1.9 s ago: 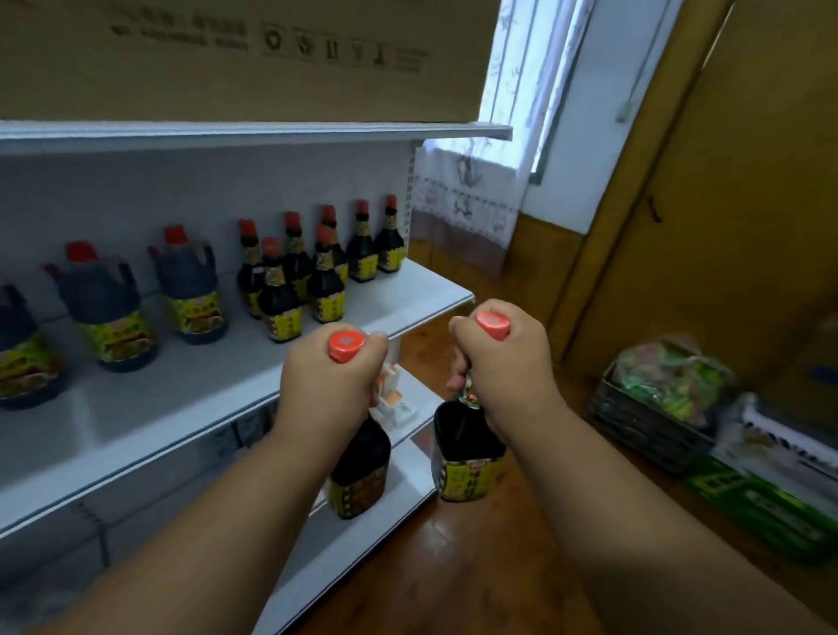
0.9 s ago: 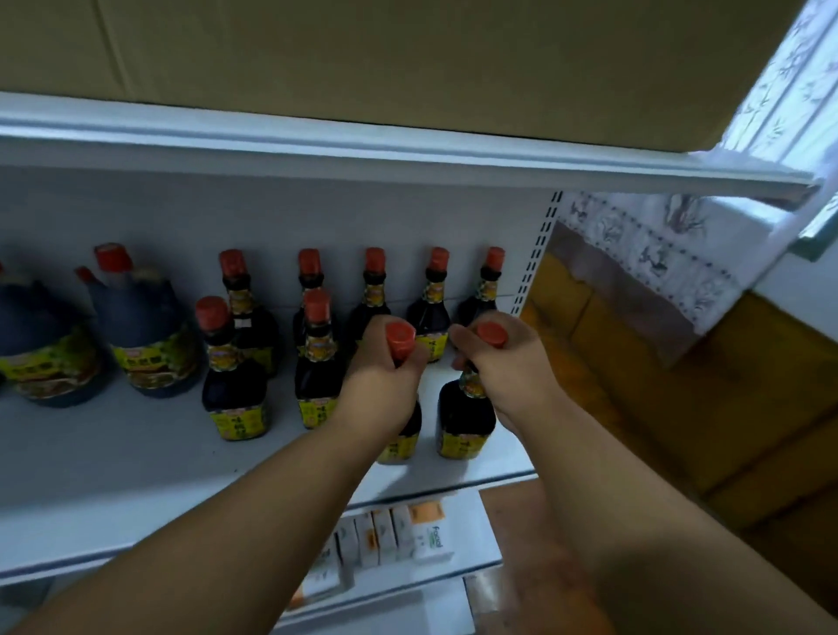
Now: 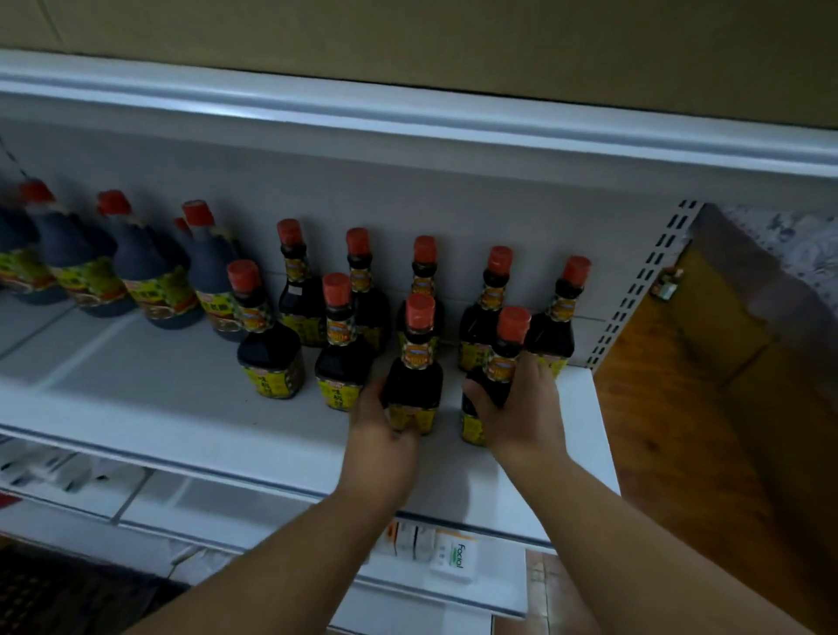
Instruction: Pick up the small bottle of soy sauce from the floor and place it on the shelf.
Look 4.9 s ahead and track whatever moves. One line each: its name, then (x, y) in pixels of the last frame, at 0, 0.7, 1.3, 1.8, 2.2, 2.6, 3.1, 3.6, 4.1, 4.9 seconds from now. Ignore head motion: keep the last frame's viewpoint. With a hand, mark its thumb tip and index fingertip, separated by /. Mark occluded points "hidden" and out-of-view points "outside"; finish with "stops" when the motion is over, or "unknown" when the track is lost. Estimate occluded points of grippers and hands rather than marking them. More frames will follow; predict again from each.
left hand: (409, 419)/(390, 369) (394, 429)/(397, 378) (388, 436)/(386, 384) (476, 443)/(475, 382) (460, 441)/(459, 380) (422, 459)/(426, 413) (318, 412)/(310, 364) (312, 424)/(322, 367) (306, 427)/(318, 370) outside
right hand: (468, 382)/(501, 363) (418, 418)/(423, 378) (416, 418)/(407, 393) (498, 418)/(490, 378) (497, 421)/(496, 379) (463, 447)/(459, 438) (328, 411)/(359, 362) (339, 418)/(373, 369) (337, 420)/(369, 370) (17, 533)/(44, 470)

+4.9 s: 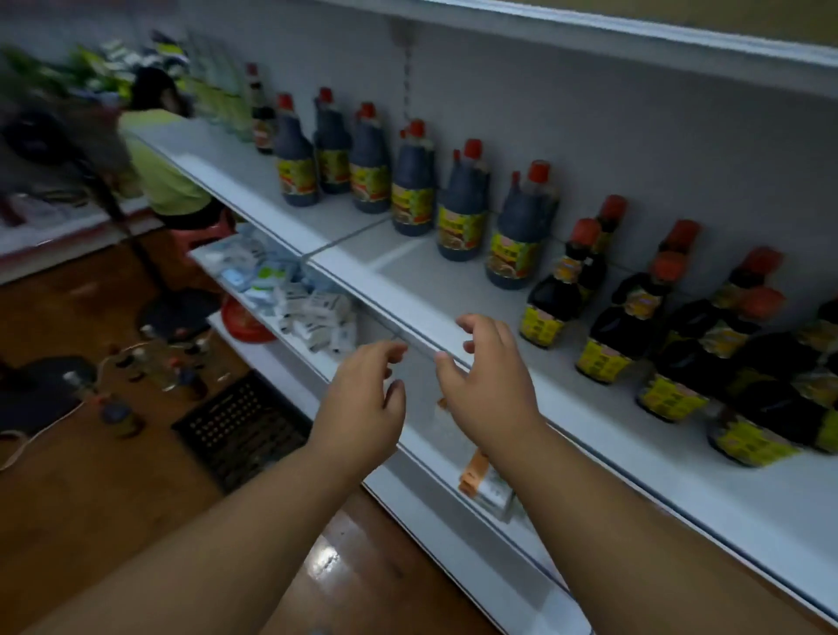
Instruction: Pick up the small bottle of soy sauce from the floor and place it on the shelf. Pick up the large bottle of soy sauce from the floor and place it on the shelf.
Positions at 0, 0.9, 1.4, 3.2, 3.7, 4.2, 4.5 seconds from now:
large soy sauce jug: (118, 415) (118, 415) (118, 415) hidden hidden (143, 399) (102, 342)
large soy sauce jug: (191, 382) (191, 382) hidden (179, 384) (182, 383) (158, 374) (117, 313)
left hand: (399, 376)/(408, 342) outside outside unknown
right hand: (441, 347)/(454, 316) outside outside (169, 370)/(183, 369) (166, 371)/(186, 369) (156, 365)/(156, 357) (107, 295)/(118, 287)

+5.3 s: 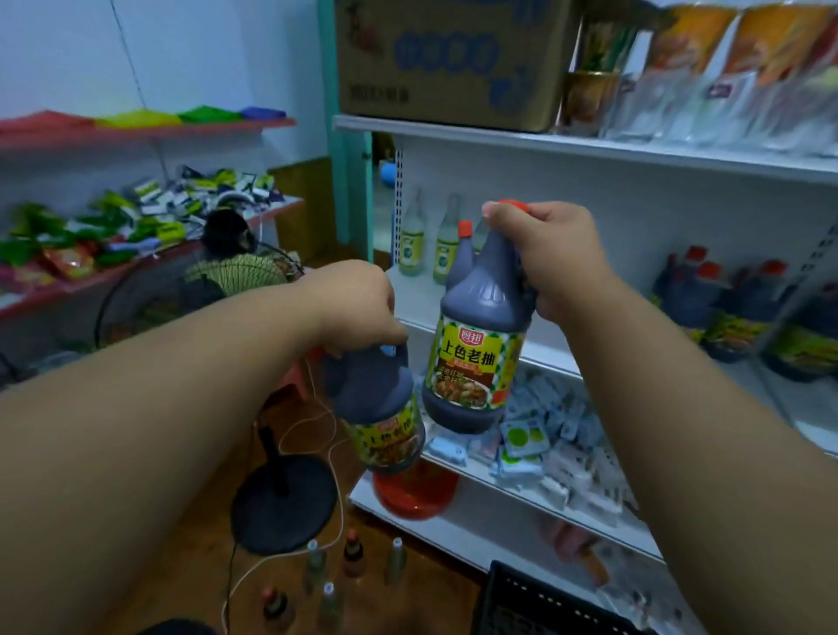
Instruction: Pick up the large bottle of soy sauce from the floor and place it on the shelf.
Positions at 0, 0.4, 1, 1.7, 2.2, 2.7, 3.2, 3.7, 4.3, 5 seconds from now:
large soy sauce jug: (375, 399) (481, 368) (694, 393) outside outside outside outside outside (836, 363) (806, 364)
large soy sauce jug: (479, 334) (588, 324) outside outside outside outside stops
left hand: (404, 335)/(371, 336) (508, 315)/(483, 314) (737, 358)/(698, 347) outside outside outside outside outside/(833, 358) (826, 394)/(818, 357) outside
right hand: (484, 207)/(503, 237) (608, 209)/(614, 230) outside outside outside outside outside outside outside outside

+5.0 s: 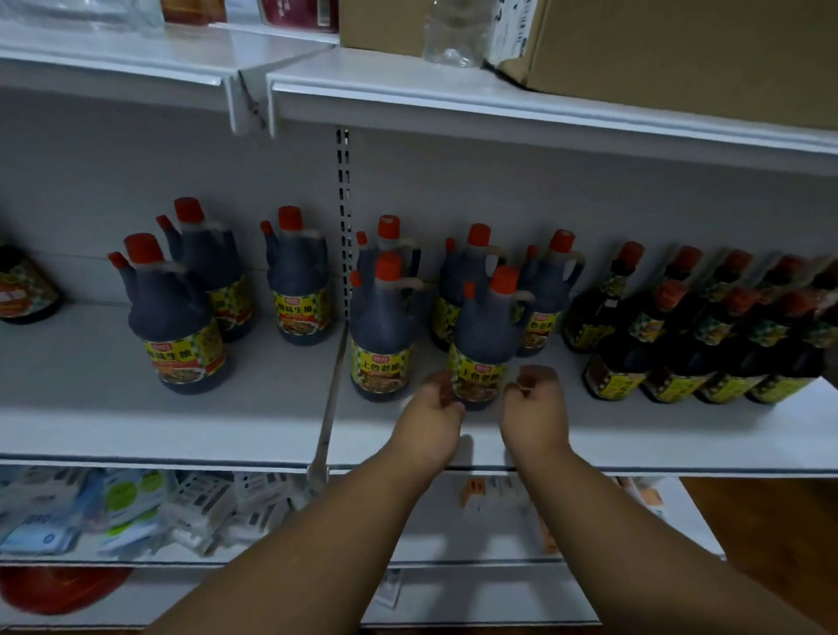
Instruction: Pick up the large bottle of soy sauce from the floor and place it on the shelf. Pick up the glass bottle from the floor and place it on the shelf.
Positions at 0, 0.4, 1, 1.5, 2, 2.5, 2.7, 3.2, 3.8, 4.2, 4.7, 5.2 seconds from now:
large soy sauce jug: (486, 340) (488, 336) (476, 337) (473, 337) (470, 333) (470, 333) hidden hidden hidden hidden hidden hidden
left hand: (454, 405)/(457, 371) (458, 386)/(456, 348) (449, 393)/(447, 348) (444, 387)/(447, 351) (445, 428)/(442, 388) outside unknown
right hand: (511, 389)/(512, 376) (500, 369)/(501, 338) (485, 360)/(487, 344) (480, 362)/(479, 351) (482, 397)/(480, 378) outside outside unknown

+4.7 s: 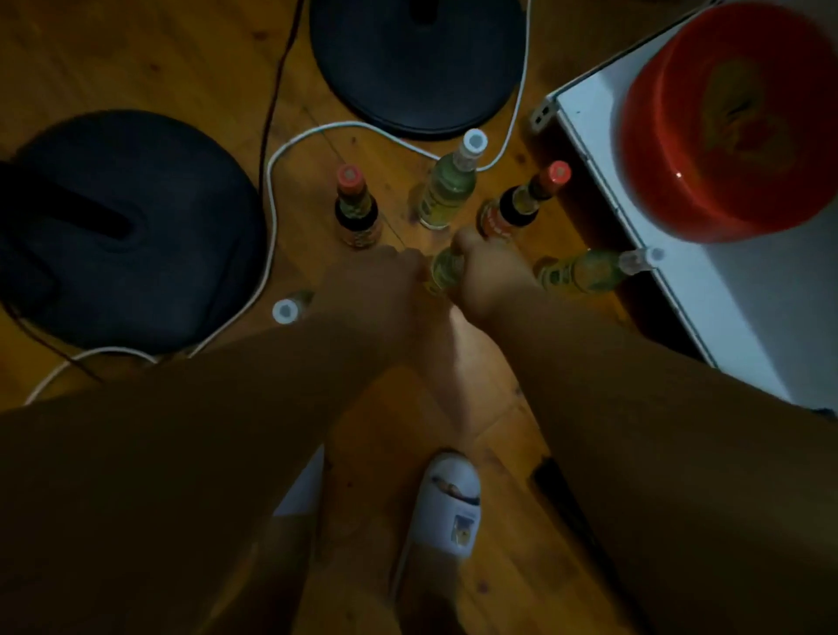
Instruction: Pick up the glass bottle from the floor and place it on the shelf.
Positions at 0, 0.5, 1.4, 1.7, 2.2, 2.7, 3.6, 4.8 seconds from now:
clear glass bottle with yellow label: (296, 308) (331, 305) hidden hidden hidden hidden hidden hidden
clear glass bottle with yellow label: (446, 271) (381, 315) hidden hidden hidden hidden hidden hidden
left hand: (419, 296)/(419, 269) (309, 305)/(312, 291) unknown
right hand: (460, 278)/(458, 247) (389, 302)/(382, 286) unknown

